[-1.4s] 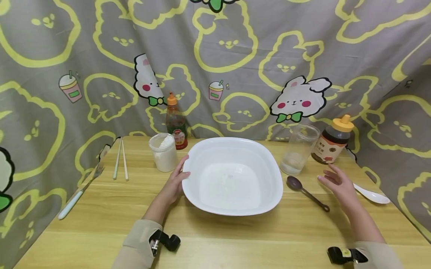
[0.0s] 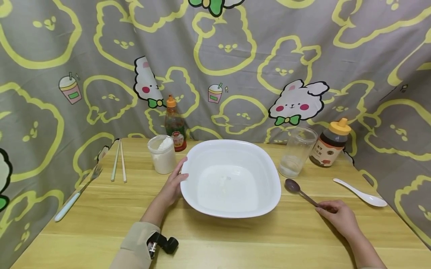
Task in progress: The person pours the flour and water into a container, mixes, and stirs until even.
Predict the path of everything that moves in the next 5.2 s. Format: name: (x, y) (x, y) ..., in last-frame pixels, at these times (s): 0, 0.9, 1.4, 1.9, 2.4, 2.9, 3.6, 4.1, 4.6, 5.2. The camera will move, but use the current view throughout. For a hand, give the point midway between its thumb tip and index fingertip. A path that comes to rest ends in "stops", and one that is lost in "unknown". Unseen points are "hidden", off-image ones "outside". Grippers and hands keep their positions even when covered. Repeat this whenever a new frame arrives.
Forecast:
dark brown long-handled spoon: (305, 196) (304, 195) (305, 192) (313, 180) (280, 162) (247, 162) (235, 166) (242, 172) (230, 171) (229, 171)
right hand: (319, 209) (321, 203) (324, 202) (333, 193) (303, 171) (262, 163) (246, 165) (253, 169) (245, 168) (244, 168)

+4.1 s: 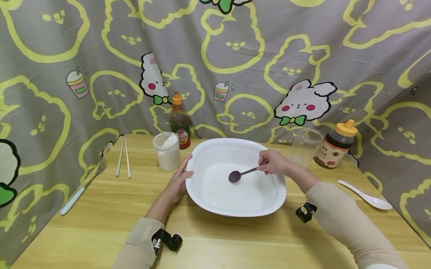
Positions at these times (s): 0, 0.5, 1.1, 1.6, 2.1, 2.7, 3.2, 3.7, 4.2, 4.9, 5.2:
dark brown long-handled spoon: (248, 171) (236, 170) (235, 170) (243, 164) (247, 174) (241, 179) (242, 174) (243, 174) (258, 169) (242, 178) (252, 169)
right hand: (259, 168) (250, 167) (249, 167) (255, 163) (258, 169) (253, 174) (256, 171) (256, 172) (268, 166) (256, 173) (263, 166)

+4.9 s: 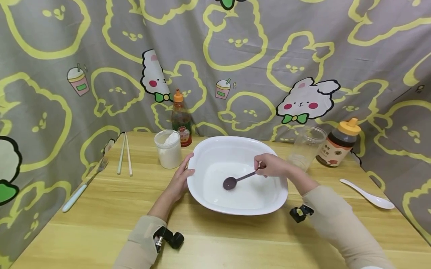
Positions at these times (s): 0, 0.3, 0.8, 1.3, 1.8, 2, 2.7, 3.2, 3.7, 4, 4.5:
dark brown long-handled spoon: (244, 177) (254, 167) (236, 175) (253, 164) (239, 178) (253, 174) (256, 175) (237, 166) (242, 189) (265, 178) (236, 167)
right hand: (257, 172) (265, 164) (250, 173) (264, 165) (253, 178) (265, 175) (270, 174) (250, 169) (258, 186) (280, 176) (249, 169)

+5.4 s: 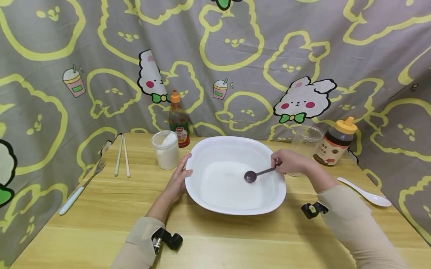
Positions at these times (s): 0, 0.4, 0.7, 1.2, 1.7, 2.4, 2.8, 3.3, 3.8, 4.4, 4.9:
dark brown long-handled spoon: (263, 172) (241, 163) (232, 176) (261, 182) (240, 164) (251, 193) (261, 168) (229, 178) (262, 184) (244, 171) (261, 177)
right hand: (277, 170) (252, 166) (245, 178) (275, 178) (252, 168) (267, 187) (274, 168) (244, 179) (277, 181) (257, 173) (273, 176)

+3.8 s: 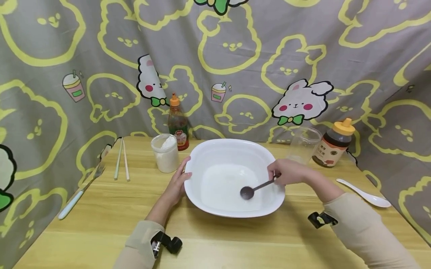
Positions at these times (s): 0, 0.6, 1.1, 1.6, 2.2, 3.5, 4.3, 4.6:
dark brown long-handled spoon: (261, 186) (243, 173) (259, 179) (230, 177) (265, 178) (265, 187) (231, 182) (251, 179)
right hand: (275, 183) (256, 175) (272, 178) (243, 179) (278, 176) (279, 183) (245, 182) (263, 179)

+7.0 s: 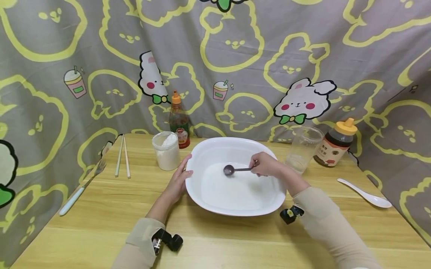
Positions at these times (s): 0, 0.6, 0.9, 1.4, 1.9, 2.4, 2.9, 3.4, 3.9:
dark brown long-handled spoon: (242, 170) (261, 176) (248, 166) (239, 188) (269, 177) (241, 165) (254, 178) (248, 167) (239, 182)
right hand: (254, 173) (274, 175) (259, 169) (255, 185) (283, 173) (252, 169) (267, 177) (257, 170) (253, 182)

